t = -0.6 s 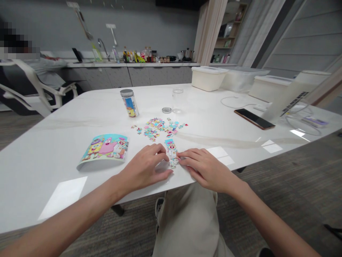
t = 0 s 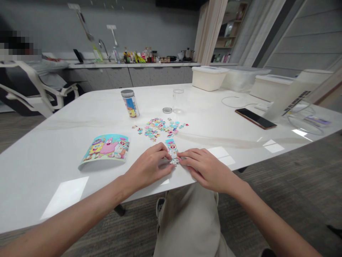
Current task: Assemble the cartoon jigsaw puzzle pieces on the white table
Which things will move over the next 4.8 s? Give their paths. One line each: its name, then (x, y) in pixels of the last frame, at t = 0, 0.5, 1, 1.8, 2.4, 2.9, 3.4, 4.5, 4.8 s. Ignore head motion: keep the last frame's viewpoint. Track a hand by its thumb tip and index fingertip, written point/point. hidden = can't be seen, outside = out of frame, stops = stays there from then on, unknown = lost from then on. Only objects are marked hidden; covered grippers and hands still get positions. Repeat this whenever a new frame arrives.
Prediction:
left hand: (173, 165)/(172, 163) (173, 168)/(176, 166) (172, 167)/(173, 163) (146, 116)/(143, 119) (148, 136)/(146, 131) (148, 132)/(148, 127) (158, 127)/(158, 124) (160, 131)/(160, 133) (159, 136)/(160, 135)
right hand: (189, 168)/(179, 166) (189, 168)/(180, 167) (189, 169)/(180, 167) (192, 146)/(186, 138) (171, 128)/(169, 123) (172, 127)/(169, 127) (164, 129)/(161, 124) (159, 127)/(161, 122) (161, 134)/(160, 131)

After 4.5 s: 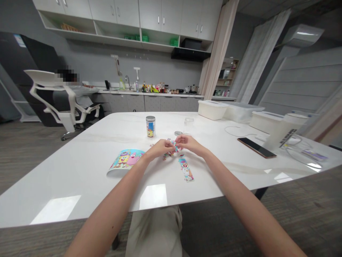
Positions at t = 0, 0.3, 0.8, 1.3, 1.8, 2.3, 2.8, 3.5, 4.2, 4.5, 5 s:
light blue puzzle piece: (174, 144) (175, 148) (175, 148) (173, 151) (175, 157) (178, 161) stops
left hand: (175, 150)/(175, 152) (174, 154)/(175, 154) (173, 155)/(173, 153) (170, 150)/(172, 151) (175, 163)/(174, 161) (176, 163)/(176, 161) (177, 164)/(177, 160) (178, 163)/(177, 162) (161, 150)/(162, 148) stops
right hand: (175, 147)/(176, 143) (176, 153)/(175, 150) (177, 157)/(176, 153) (176, 160)/(174, 156) (177, 155)/(175, 155) (191, 162)/(185, 161) (190, 168)/(182, 166) (190, 169)/(182, 166) (191, 147)/(186, 146) (183, 144)/(183, 143) (186, 146)/(184, 147)

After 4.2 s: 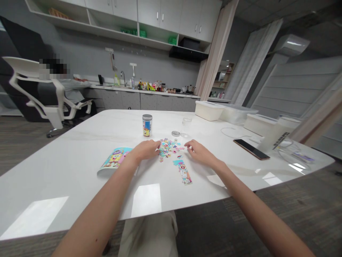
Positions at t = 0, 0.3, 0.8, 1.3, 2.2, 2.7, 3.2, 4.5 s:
light blue puzzle piece: hidden hidden hidden (178, 145) (173, 156) (172, 163) (173, 162) (175, 162)
left hand: (158, 151)/(158, 149) (158, 151)/(158, 149) (160, 151)/(160, 149) (161, 152)/(161, 150) (169, 156)/(171, 155) (168, 164)/(170, 163) (172, 165)/(172, 163) (172, 163)/(171, 165)
right hand: (188, 148)/(184, 147) (180, 145)/(180, 144) (183, 147)/(180, 147) (179, 147)/(179, 147) (174, 156)/(174, 157) (175, 154)/(174, 155) (177, 162)/(175, 160) (179, 163)/(174, 161)

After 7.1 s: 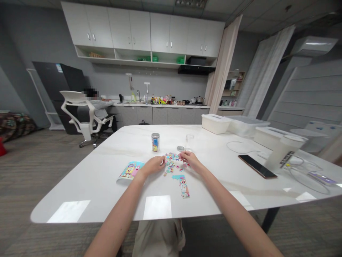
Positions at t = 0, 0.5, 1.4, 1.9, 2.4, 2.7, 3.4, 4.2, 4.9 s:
left hand: (165, 165)/(164, 164) (167, 158)/(163, 158) (167, 158)/(162, 155) (167, 158)/(162, 155) (167, 161)/(162, 155) (166, 160)/(162, 156) (165, 161)/(162, 156) (164, 162)/(164, 157) (168, 161)/(163, 156)
right hand: (179, 155)/(180, 156) (178, 159)/(180, 159) stops

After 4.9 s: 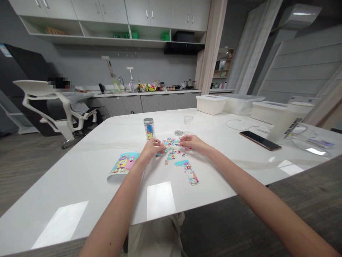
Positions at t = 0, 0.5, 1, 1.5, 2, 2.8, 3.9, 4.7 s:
left hand: (167, 147)/(160, 143) (163, 149)/(160, 142) (166, 146)/(160, 142) (164, 148)/(160, 142) (161, 154)/(161, 148) (158, 151)/(160, 148) (160, 150)/(163, 147) (169, 162)/(164, 152)
right hand: (180, 145)/(181, 141) (180, 147)/(180, 141) (179, 145)/(179, 144) (181, 146)/(178, 145) (180, 147)/(179, 144) (182, 149)/(178, 143) (184, 150)/(180, 144) (187, 149)/(186, 146)

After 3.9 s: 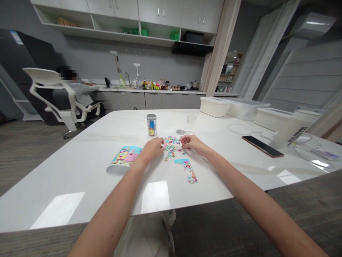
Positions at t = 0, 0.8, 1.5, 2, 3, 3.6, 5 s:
left hand: (161, 147)/(164, 145) (169, 159)/(164, 149) (159, 152)/(155, 149) (161, 150)/(161, 149) stops
right hand: (184, 149)/(180, 142) (188, 148)/(187, 145) (183, 148)/(181, 146) (182, 148)/(179, 148) (184, 149)/(183, 150) stops

